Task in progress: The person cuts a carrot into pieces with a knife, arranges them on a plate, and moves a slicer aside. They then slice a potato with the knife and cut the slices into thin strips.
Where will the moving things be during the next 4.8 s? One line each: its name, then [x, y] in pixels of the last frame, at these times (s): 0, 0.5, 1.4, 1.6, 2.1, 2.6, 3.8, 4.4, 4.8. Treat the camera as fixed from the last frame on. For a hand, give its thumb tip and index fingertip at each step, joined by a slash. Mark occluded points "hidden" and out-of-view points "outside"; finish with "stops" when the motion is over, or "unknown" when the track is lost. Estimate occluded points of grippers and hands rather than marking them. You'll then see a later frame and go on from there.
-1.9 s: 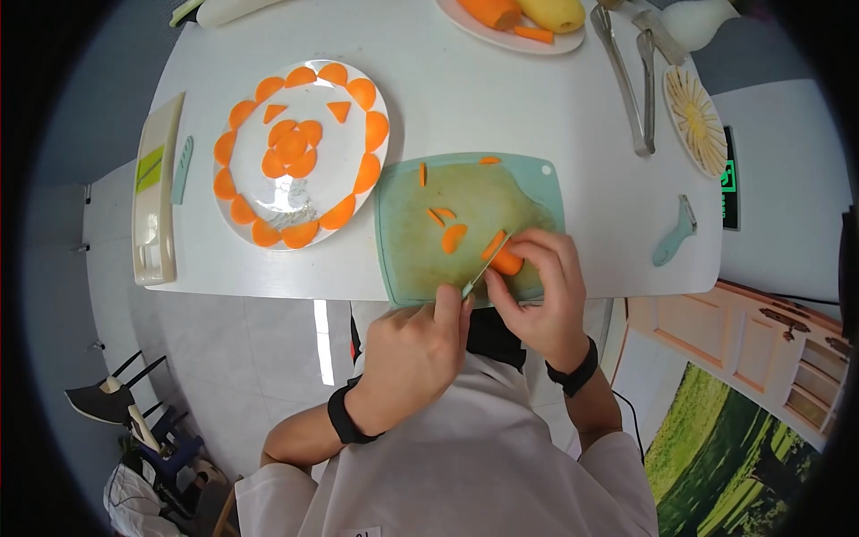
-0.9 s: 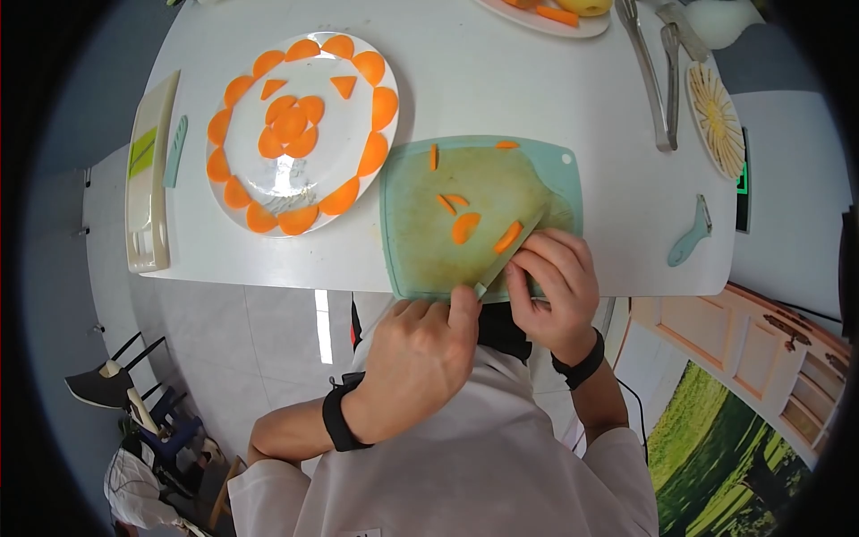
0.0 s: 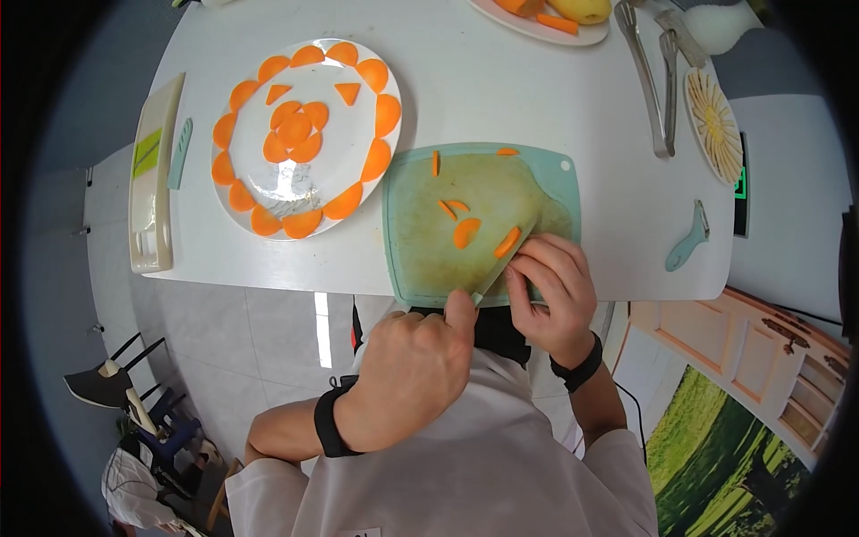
knife with teal handle: [489, 286] [487, 284] [489, 272] [487, 273] [477, 272] [476, 274] [467, 274] stops
carrot chunk: [511, 244] [511, 245] [514, 246] [526, 239] [562, 213] stops
left hand: [461, 322]/[445, 332] [464, 322]/[445, 327] [456, 321]/[454, 316] [451, 318]/[450, 318] [435, 304]/[433, 309] [421, 304]/[429, 292] [448, 298]/[434, 311] stops
right hand: [515, 264]/[514, 256] [515, 265]/[513, 257] [514, 264]/[513, 257] [529, 263]/[528, 252] [511, 267]/[502, 248] [509, 260]/[499, 240] [516, 263]/[518, 246] [514, 263]/[517, 250] [515, 261]/[522, 252]

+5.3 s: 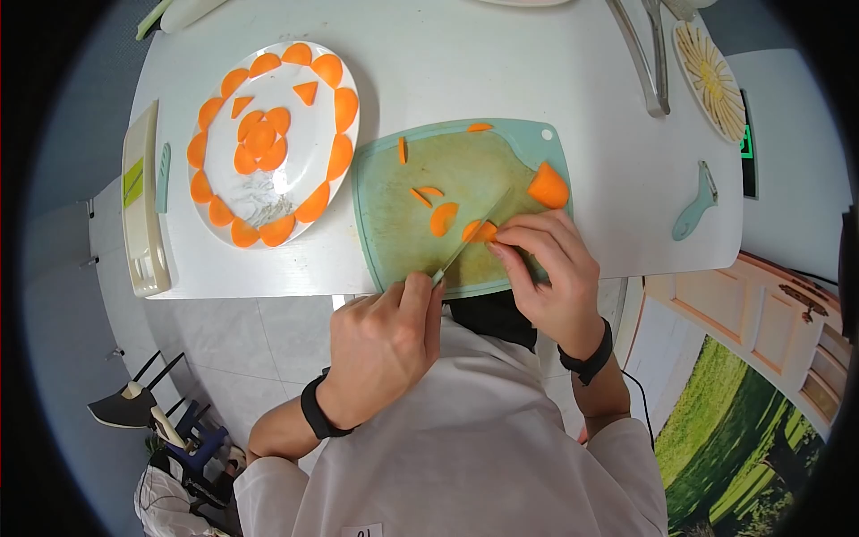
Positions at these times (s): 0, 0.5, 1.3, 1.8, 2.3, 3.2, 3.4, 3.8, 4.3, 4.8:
knife with teal handle: [448, 264] [449, 262] [450, 261] [451, 260] [450, 248] [512, 226] [531, 238] [515, 255] stops
curved carrot sliver: hidden hidden hidden hidden [473, 205] [441, 171] stops
left hand: [431, 290]/[414, 309] [431, 291]/[417, 306] [431, 292]/[414, 308] [433, 293]/[416, 308] [437, 285]/[417, 292] [438, 202]/[427, 199] [436, 254]/[452, 234] [458, 275]/[477, 252] [459, 281]/[478, 246] [456, 282]/[483, 243]
right hand: [498, 245]/[503, 236] [498, 245]/[505, 236] [500, 245]/[505, 238] [500, 245]/[504, 238] [498, 256]/[511, 242] [517, 255]/[524, 239] [540, 265]/[546, 249] [522, 280]/[522, 259] stops

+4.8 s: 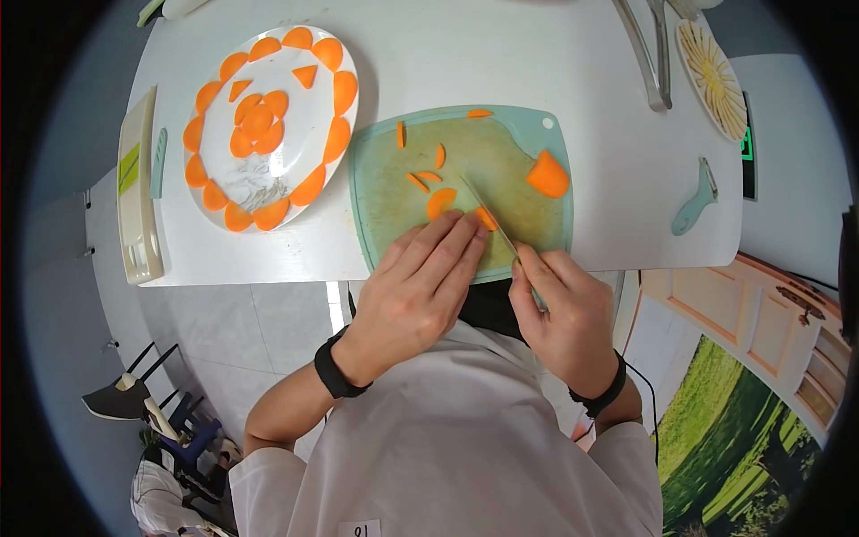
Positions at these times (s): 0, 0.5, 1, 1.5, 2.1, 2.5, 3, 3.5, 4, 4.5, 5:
knife with teal handle: [509, 244] [509, 244] [510, 244] [503, 223] [561, 197] [542, 193] [539, 196] [536, 197] [517, 195] [522, 193] [527, 194]
triangular carrot slice: [485, 219] [485, 220] [484, 221] [484, 221] [485, 229] hidden hidden hidden [199, 176] [220, 165] [220, 168]
left hand: [453, 270]/[482, 230] [453, 272]/[485, 229] [453, 272]/[485, 229] [458, 271]/[478, 232] [468, 238]/[473, 219] [470, 244]/[466, 234] [477, 264]/[465, 254] [474, 261]/[474, 245] [192, 189]/[194, 185] [200, 179]/[198, 173] [214, 180]/[219, 156]
right hand: [518, 273]/[517, 248] [518, 275]/[518, 247] [517, 275]/[517, 246] [511, 254]/[511, 226] [557, 226]/[564, 209] [545, 225]/[548, 209] [539, 230]/[543, 213] [532, 229]/[541, 209] [516, 228]/[518, 212] [522, 227]/[525, 215] [524, 226]/[530, 217]

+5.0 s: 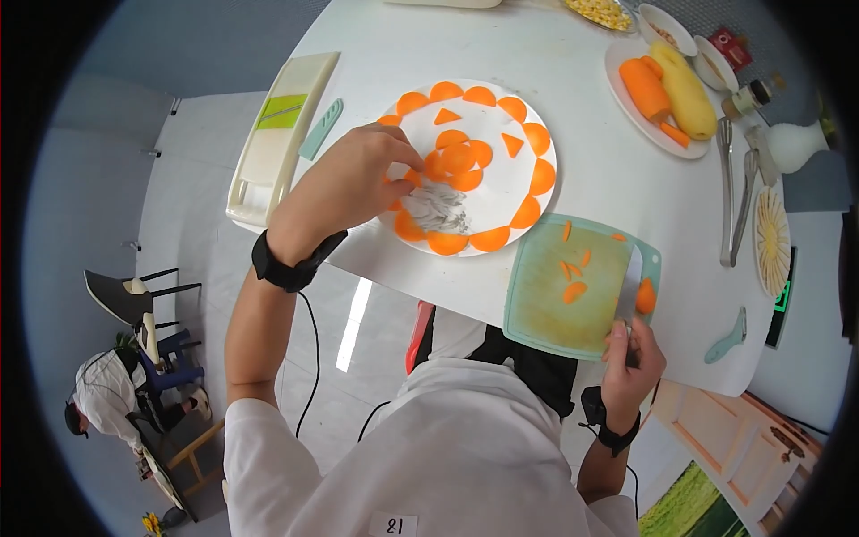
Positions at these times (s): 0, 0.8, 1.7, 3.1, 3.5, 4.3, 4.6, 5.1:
knife with teal handle: [625, 305] [626, 306] [625, 306] [586, 302] [578, 345] stops
carrot chunk: [646, 297] [646, 297] [646, 297] [646, 297] [647, 299] [606, 327] stops
left hand: [404, 184]/[417, 167] [399, 188]/[410, 170] [398, 186]/[407, 172] [557, 341]/[566, 310] [553, 366]/[539, 366] stops
right hand: [616, 327]/[621, 321] [617, 326]/[619, 319] [619, 327]/[620, 315] [640, 333]/[662, 306] [640, 315]/[661, 295] [595, 341]/[608, 333] stops

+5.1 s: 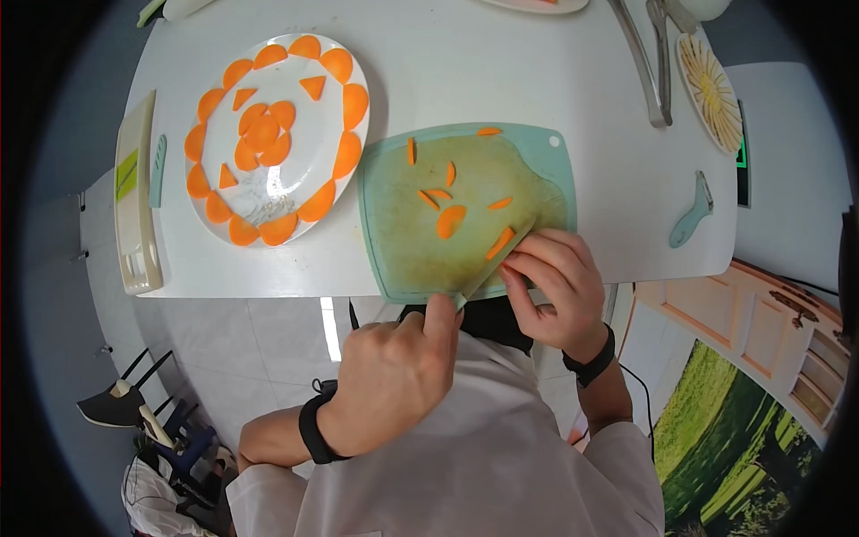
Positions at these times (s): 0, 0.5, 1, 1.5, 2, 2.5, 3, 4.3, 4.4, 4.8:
knife with teal handle: [474, 285] [476, 288] [469, 283] [472, 287] [464, 291] [463, 288] [466, 290] [468, 279] [466, 271] [461, 270]
left hand: [454, 321]/[431, 333] [448, 327]/[431, 339] [444, 323]/[427, 325] [447, 326]/[429, 329] [435, 330]/[420, 335] [437, 330]/[422, 332] [442, 326]/[423, 329] [445, 315]/[425, 319] [445, 311]/[427, 313] [428, 305]/[418, 305]
right hand: [507, 266]/[507, 255] [506, 266]/[505, 255] [508, 263]/[505, 254] [509, 264]/[507, 255] [508, 264]/[505, 255] [508, 263]/[505, 254] [509, 263]/[505, 254] [511, 264]/[506, 255] [510, 267]/[508, 256] [523, 245]/[517, 221]

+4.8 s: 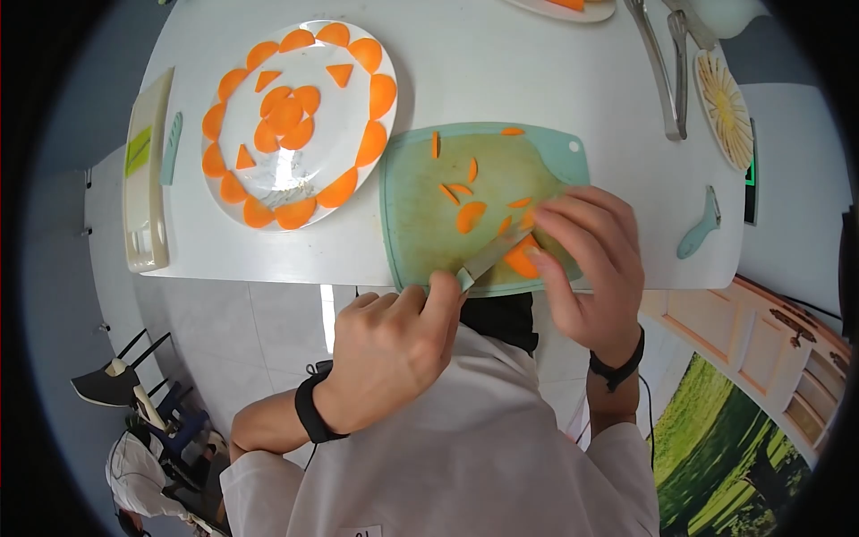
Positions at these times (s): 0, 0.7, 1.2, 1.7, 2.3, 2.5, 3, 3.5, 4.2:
knife with teal handle: [478, 266] [426, 245] [490, 286] [485, 296] [480, 301] [479, 302] [479, 306] [477, 302] [479, 291]
thin ragged carrot shaving: [528, 217] [529, 164] [528, 128] stops
left hand: [442, 299]/[434, 298] [401, 283]/[395, 279] [456, 320]/[449, 320] [461, 327]/[445, 335] [450, 335]/[439, 338] [449, 336]/[439, 340] [448, 339]/[435, 348] [454, 335]/[435, 346] [457, 327]/[438, 330]
right hand: [542, 245]/[539, 221] [544, 199]/[543, 187] [531, 273]/[534, 265] [526, 269]/[527, 261] stops

